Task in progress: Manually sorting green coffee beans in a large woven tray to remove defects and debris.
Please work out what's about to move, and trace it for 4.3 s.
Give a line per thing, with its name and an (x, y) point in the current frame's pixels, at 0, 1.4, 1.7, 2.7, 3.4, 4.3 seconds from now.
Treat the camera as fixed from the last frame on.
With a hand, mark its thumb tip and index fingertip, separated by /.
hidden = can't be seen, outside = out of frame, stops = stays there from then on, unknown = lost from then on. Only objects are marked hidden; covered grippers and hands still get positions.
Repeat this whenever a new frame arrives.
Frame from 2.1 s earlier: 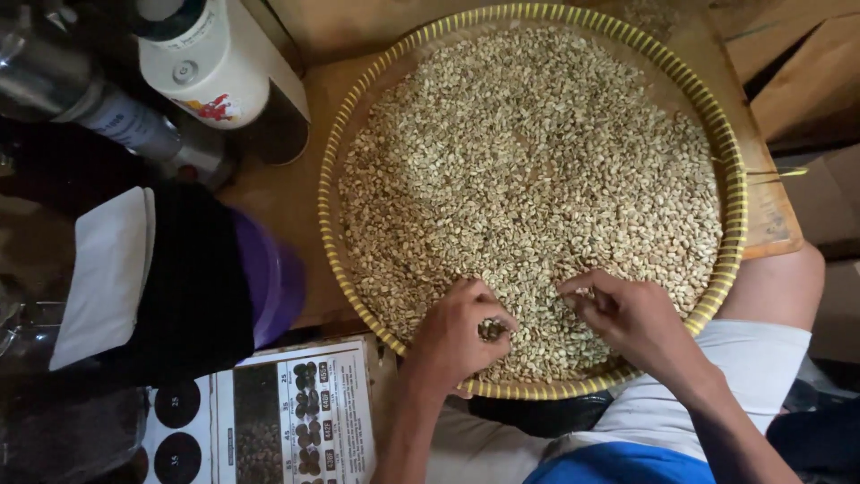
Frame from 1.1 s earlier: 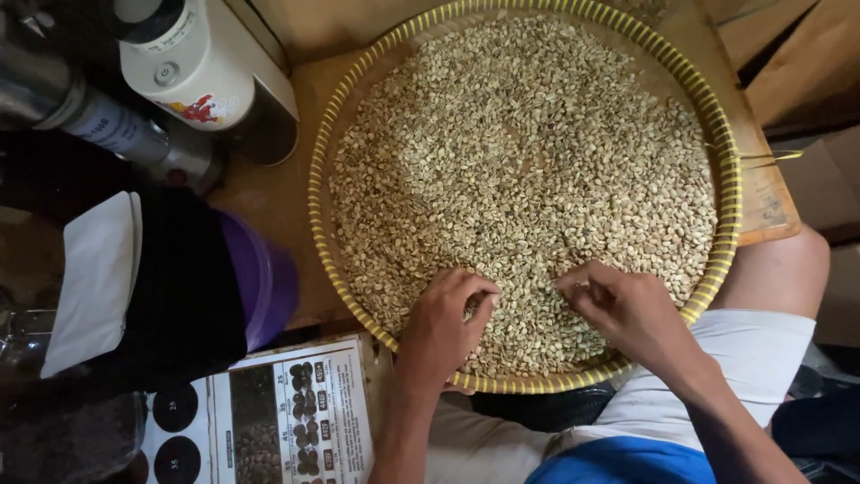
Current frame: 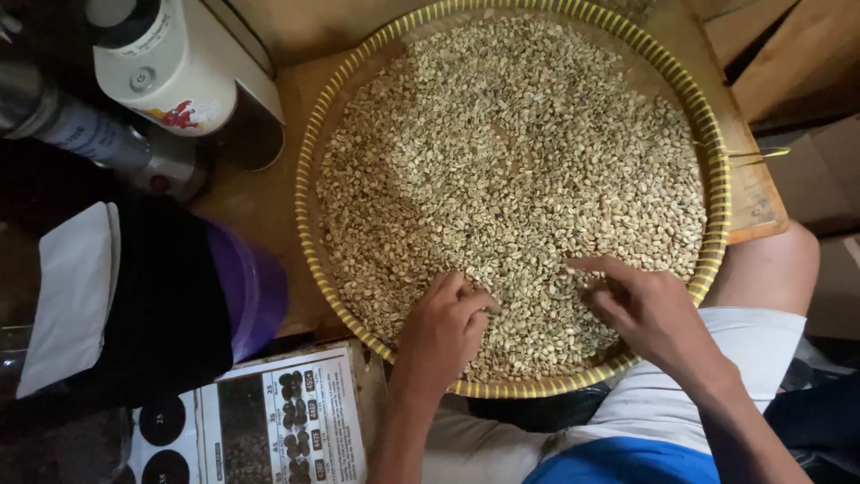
left hand: (472, 310)/(493, 307) (472, 297)/(475, 271) (447, 285)/(457, 262) (469, 303)/(494, 273) (466, 305)/(492, 289) (470, 303)/(500, 298)
right hand: (595, 300)/(572, 262) (529, 274)/(512, 241) (567, 229)/(555, 200) (577, 306)/(552, 286) (549, 284)/(529, 273) (602, 243)/(596, 262)

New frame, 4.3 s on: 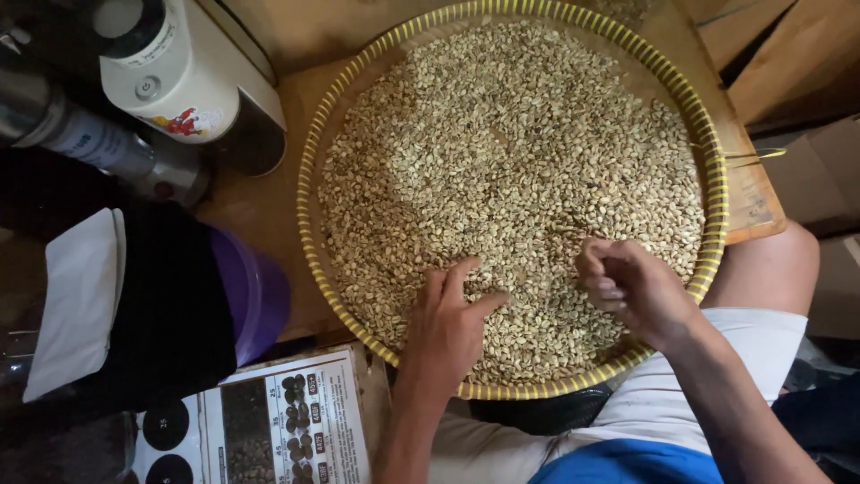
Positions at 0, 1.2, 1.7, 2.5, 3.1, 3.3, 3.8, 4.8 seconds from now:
left hand: (471, 305)/(500, 300) (462, 299)/(482, 271) (482, 304)/(490, 287) (486, 308)/(488, 281) (487, 308)/(488, 282) (484, 309)/(486, 282) (488, 310)/(486, 279) (493, 311)/(494, 280)
right hand: (601, 245)/(595, 264) (537, 323)/(507, 308) (573, 303)/(552, 271) (570, 284)/(548, 245) (558, 266)/(563, 217) (566, 297)/(534, 276) (542, 291)/(505, 261) (609, 76)/(621, 150)

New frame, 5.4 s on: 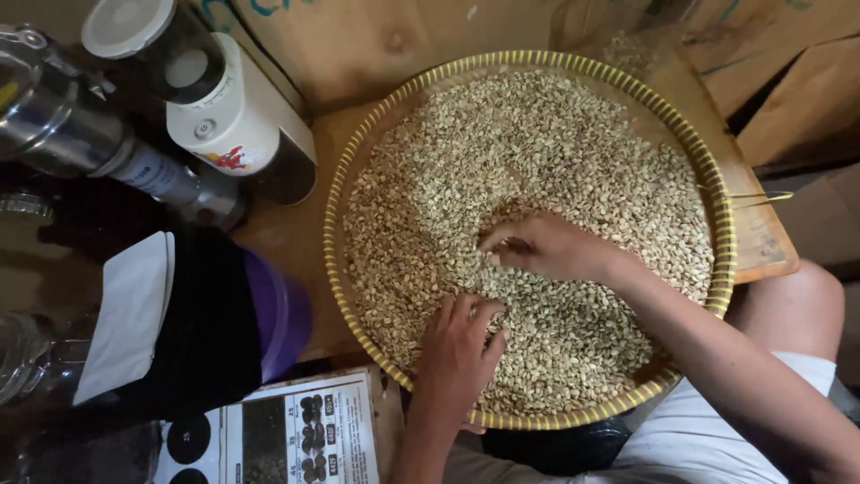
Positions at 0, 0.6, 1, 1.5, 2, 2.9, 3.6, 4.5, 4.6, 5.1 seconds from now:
left hand: (499, 333)/(495, 307) (492, 329)/(493, 288) (473, 281)/(475, 260) (455, 266)/(463, 237) (459, 269)/(462, 253) (472, 277)/(468, 275) (471, 276)/(467, 273) (477, 277)/(470, 248) (481, 281)/(483, 262) (472, 273)/(471, 263)
right hand: (501, 261)/(482, 254) (537, 226)/(511, 219) (531, 240)/(510, 212) (536, 238)/(509, 212) (511, 221)/(500, 218) (504, 288)/(496, 279) (508, 278)/(499, 268) (527, 201)/(530, 204) (533, 187)/(529, 204) (506, 221)/(490, 233)

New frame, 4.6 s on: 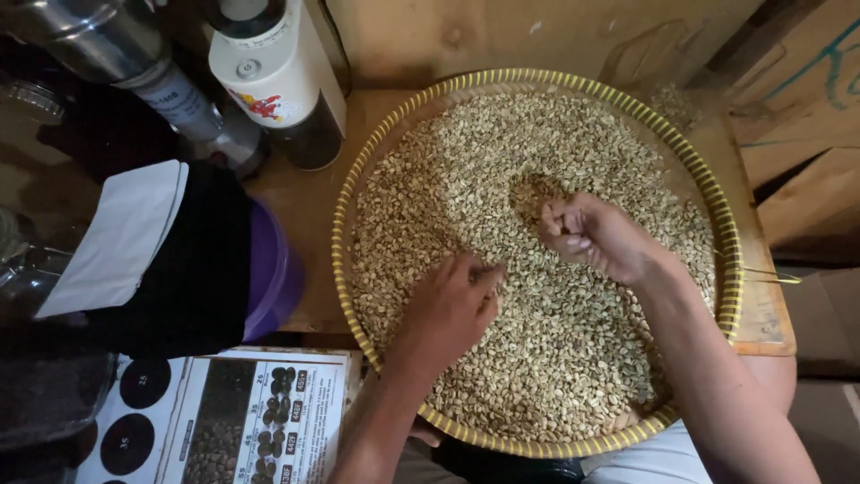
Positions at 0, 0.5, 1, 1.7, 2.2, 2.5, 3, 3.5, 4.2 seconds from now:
left hand: (491, 292)/(496, 274) (480, 283)/(481, 273) (500, 303)/(492, 275) (480, 280)/(483, 266) (448, 272)/(459, 247) (471, 277)/(472, 273) (499, 294)/(493, 281) (482, 285)/(486, 278) (482, 285)/(488, 278)
right hand: (563, 212)/(554, 228) (529, 239)/(510, 247) (537, 285)/(527, 270) (510, 231)/(512, 209) (546, 255)/(535, 250) (511, 277)/(499, 267) (539, 271)/(533, 259) (537, 268)/(522, 263) (525, 282)/(514, 271)

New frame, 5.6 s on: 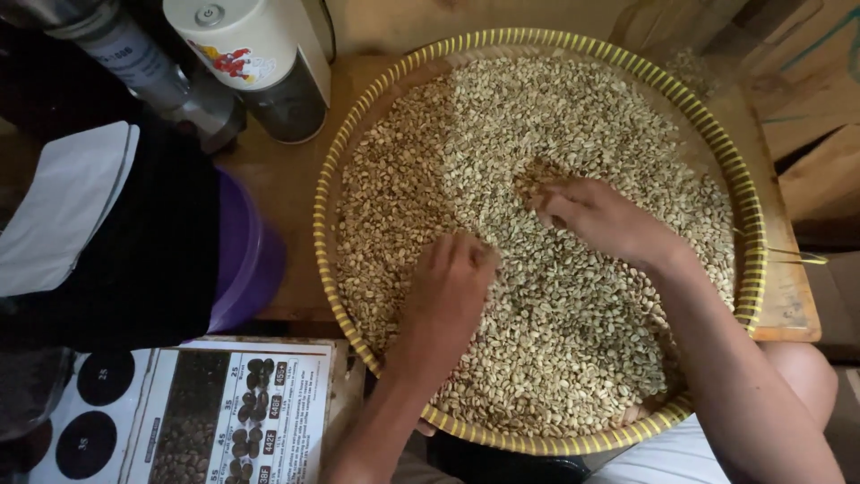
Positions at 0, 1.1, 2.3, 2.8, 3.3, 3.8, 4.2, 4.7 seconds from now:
left hand: (486, 282)/(481, 272) (452, 261)/(477, 235) (455, 258)/(469, 248) (457, 262)/(470, 254) (481, 280)/(481, 276) (483, 276)/(480, 275) (480, 271)/(490, 250) (475, 269)/(497, 257)
right hand: (543, 200)/(549, 237) (535, 216)/(517, 178) (527, 277)/(507, 264) (531, 277)/(514, 263) (533, 247)/(517, 234) (535, 250)/(516, 235) (530, 232)/(508, 205) (552, 219)/(540, 182)

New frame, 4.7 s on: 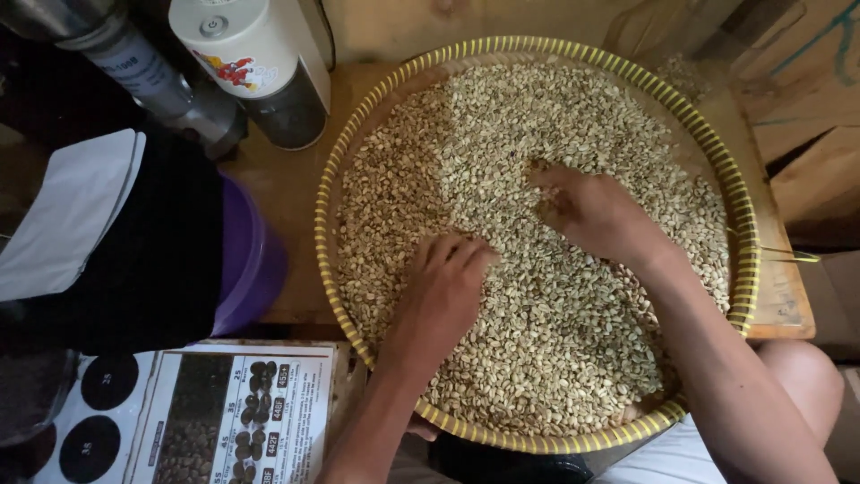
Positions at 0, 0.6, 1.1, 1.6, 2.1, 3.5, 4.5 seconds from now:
left hand: (474, 270)/(496, 258) (492, 273)/(498, 241) (480, 270)/(486, 263) (485, 273)/(488, 262) (491, 278)/(494, 267) (483, 239)/(488, 231) (502, 252)/(502, 244)
right hand: (550, 220)/(538, 183) (547, 217)/(533, 199) (542, 249)/(534, 234) (572, 212)/(570, 200) (571, 257)/(551, 252) (543, 243)/(528, 236) (563, 200)/(551, 217)

